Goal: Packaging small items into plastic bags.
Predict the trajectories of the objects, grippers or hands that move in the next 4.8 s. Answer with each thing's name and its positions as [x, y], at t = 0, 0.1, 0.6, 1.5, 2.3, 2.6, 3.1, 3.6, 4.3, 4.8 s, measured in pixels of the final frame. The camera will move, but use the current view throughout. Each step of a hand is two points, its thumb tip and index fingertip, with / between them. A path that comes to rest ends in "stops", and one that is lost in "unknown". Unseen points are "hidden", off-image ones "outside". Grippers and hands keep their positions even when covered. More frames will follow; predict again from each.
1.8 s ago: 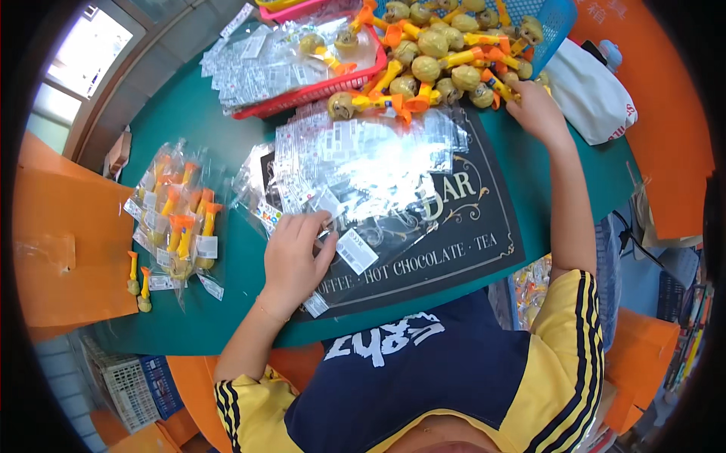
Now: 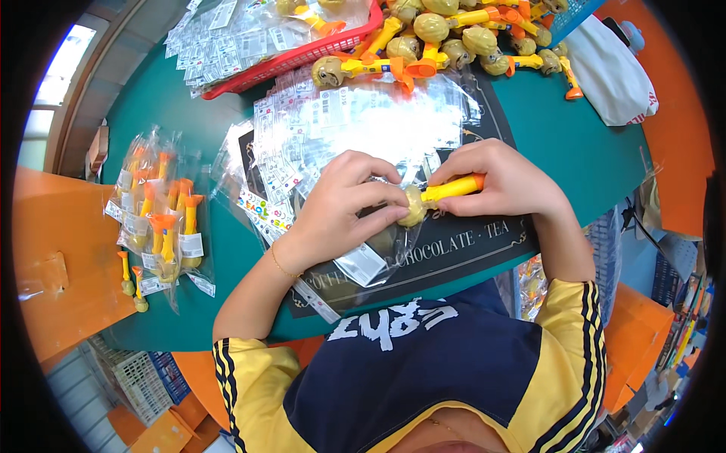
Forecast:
yellow lion-head toy with orange base: [442, 193] [433, 193] [416, 188] [414, 194] [402, 202] [416, 193] [399, 168] [389, 183] [395, 189] [377, 238]
clear plastic bag with barcode label: [365, 251] [364, 254] [369, 248] [385, 253] [347, 255] [366, 247] [344, 235] [343, 243] [352, 235] [340, 274]
left hand: [398, 213]/[400, 203] [399, 217]/[402, 207] [386, 194]/[383, 185] [367, 161]/[392, 159] [386, 191]/[391, 195] [383, 183]/[401, 183] [370, 153]/[387, 154] [367, 173]/[374, 177] [375, 171]/[381, 169] [357, 212]/[357, 217]
right hand: [447, 204]/[439, 183] [435, 213]/[434, 192] [416, 208]/[428, 182] [424, 213]/[433, 186] [413, 216]/[415, 188] [423, 211]/[423, 185] [409, 173]/[433, 144] [398, 190]/[421, 160] [407, 200]/[401, 172] [421, 230]/[384, 200]

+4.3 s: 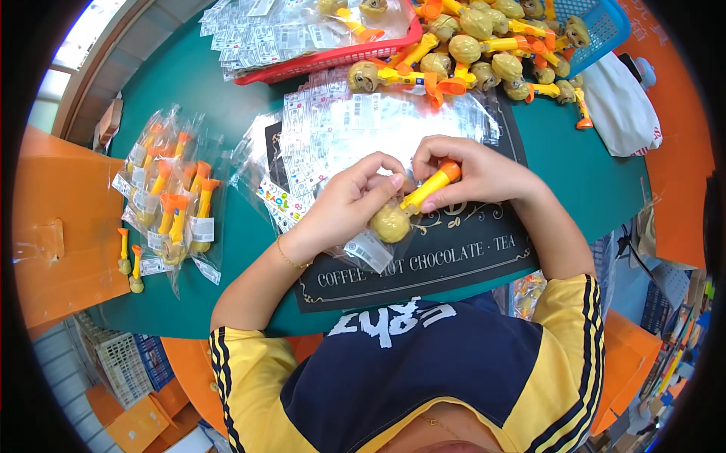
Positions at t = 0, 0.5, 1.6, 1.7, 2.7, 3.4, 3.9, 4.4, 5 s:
yellow lion-head toy with orange base: [417, 198] [401, 242] [394, 207] [393, 208] [386, 196] [397, 192] [388, 214] [372, 246] [372, 235]
clear plastic bag with barcode label: [372, 238] [362, 273] [374, 240] [374, 239] [372, 239] [387, 234] [376, 238] [363, 250] [365, 243]
left hand: [401, 179]/[406, 178] [385, 215]/[382, 220] [383, 166]/[386, 168] [384, 166]/[386, 168] [382, 160]/[384, 164] [375, 158]/[378, 160] [375, 160]/[378, 161] [385, 168]/[388, 172] [380, 163]/[381, 165]
right hand: [428, 209]/[425, 182] [442, 237]/[413, 206] [428, 178]/[419, 161] [428, 182]/[421, 167] [414, 208]/[402, 187] [426, 185]/[416, 147] [424, 187]/[414, 168] [425, 226]/[424, 214] [415, 209]/[403, 201]

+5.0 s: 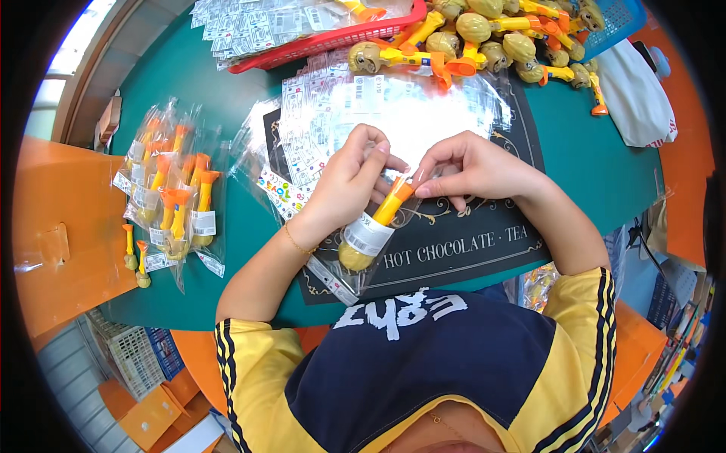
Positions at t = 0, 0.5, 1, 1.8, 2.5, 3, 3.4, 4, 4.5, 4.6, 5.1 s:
yellow lion-head toy with orange base: [378, 223] [379, 229] [379, 238] [385, 235] [390, 248] [389, 245] [409, 228] [408, 234] [402, 243] [405, 234] [405, 235]
clear plastic bag with barcode label: [371, 232] [374, 237] [377, 245] [383, 239] [390, 248] [389, 246] [409, 233] [405, 243] [400, 253] [404, 245] [405, 243]
left hand: [386, 147]/[387, 149] [391, 151]/[391, 153] [402, 160]/[401, 159] [390, 155]/[391, 153] [401, 158]/[407, 157] [405, 169]/[409, 163] [396, 158]/[399, 157] [382, 146]/[388, 145] [393, 177]/[392, 158] [389, 167]/[389, 144] [399, 167]/[407, 166]
right hand: [423, 197]/[411, 187] [433, 171]/[409, 177] [422, 206]/[410, 195] [436, 188]/[434, 194] [435, 170]/[435, 164] [421, 169]/[418, 162] [512, 132]/[513, 124] [549, 272]/[545, 257] [436, 210]/[434, 207] [442, 206]/[442, 205] [447, 194]/[445, 194]

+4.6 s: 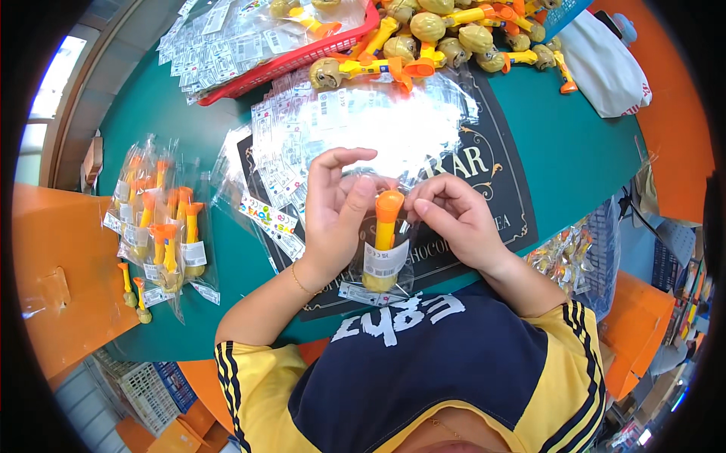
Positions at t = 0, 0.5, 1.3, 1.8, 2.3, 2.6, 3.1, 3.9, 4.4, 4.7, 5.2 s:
yellow lion-head toy with orange base: [385, 241] [385, 241] [392, 239] [393, 239] [393, 240] [395, 236] [404, 245] [447, 230] [593, 164] [594, 169] [598, 182]
clear plastic bag with barcode label: [385, 251] [387, 249] [392, 244] [394, 243] [394, 245] [395, 244] [402, 254] [437, 242] [588, 171] [594, 191] [594, 191]
bunch of bagged yellow toys: [176, 232] [176, 232] [176, 232] [176, 232] [176, 232] [176, 232] [176, 232] [176, 232] [171, 231] [169, 214] [161, 211]
left hand: [359, 178]/[357, 155] [370, 176]/[379, 174] [377, 175]/[387, 173] [369, 175]/[365, 184] [373, 182]/[359, 193] [375, 177]/[371, 171] [381, 194]/[377, 162] [390, 199]/[380, 194] [202, 243]/[151, 229] [214, 229]/[173, 215] [205, 225]/[184, 216]
right hand: [418, 208]/[418, 207] [422, 196]/[420, 196] [433, 189]/[427, 182] [442, 191]/[436, 193] [450, 202]/[445, 213] [437, 221]/[451, 209] [437, 195]/[428, 153] [463, 183]/[461, 163] [608, 132]/[618, 125] [568, 122]/[580, 99] [519, 140]/[523, 115]

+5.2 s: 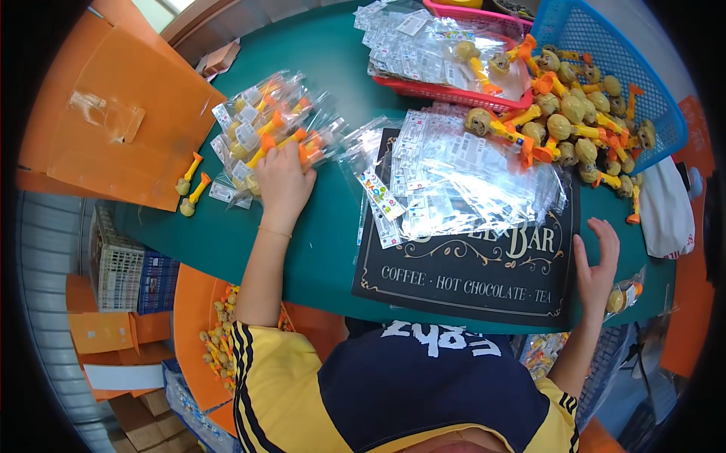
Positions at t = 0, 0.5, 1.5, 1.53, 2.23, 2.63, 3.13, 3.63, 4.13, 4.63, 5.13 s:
bunch of bagged yellow toys: [276, 136] [274, 136] [449, 162] [449, 163] [452, 180] stops
yellow toy in clear bag: hidden hidden [457, 204] [456, 206] [439, 260] [455, 323] [463, 298] [461, 304] [455, 300] [455, 302] [467, 296]
left hand: [311, 172]/[299, 152] [307, 168]/[296, 147] [437, 212]/[447, 191] [437, 213]/[448, 193] [436, 298]/[455, 294] [457, 304]/[459, 300] [491, 264]/[489, 248] [473, 289]/[455, 271] [505, 268]/[506, 270] [500, 280]/[504, 276] [507, 253]/[508, 259]
right hand: [582, 240]/[593, 222] [570, 243]/[579, 229] [538, 260]/[546, 245] [535, 262]/[543, 248] [489, 304]/[489, 276] [497, 307]/[484, 308] [538, 289]/[542, 291] [503, 325]/[504, 319] [512, 301]/[516, 291] [518, 286]/[523, 281] [523, 376]/[527, 374]

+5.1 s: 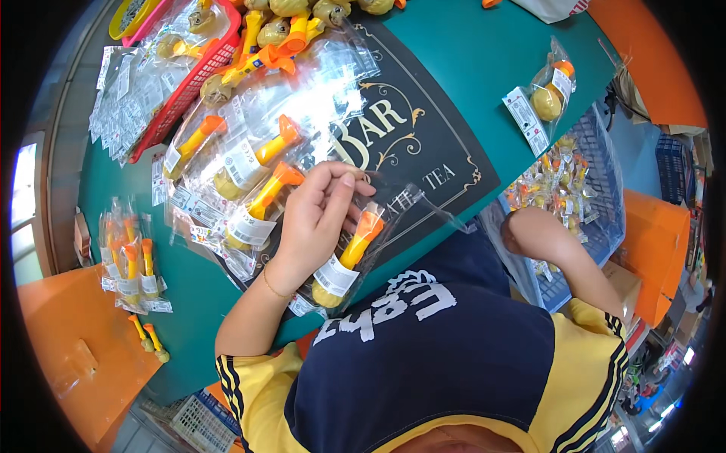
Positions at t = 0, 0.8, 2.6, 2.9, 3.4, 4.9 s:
yellow toy in clear bag: [347, 258] [344, 255] [358, 262] [365, 254] [372, 251] [370, 240]
left hand: [347, 179]/[360, 178] [338, 175]/[350, 172] [320, 185]/[338, 170] [348, 187]/[358, 179] [354, 192]/[358, 168] [349, 177]/[363, 168]
right hand: [510, 245]/[513, 239] [510, 217]/[503, 216] [391, 215]/[387, 208] [403, 212]/[405, 213] [408, 199]/[402, 194] [397, 186]/[390, 173]

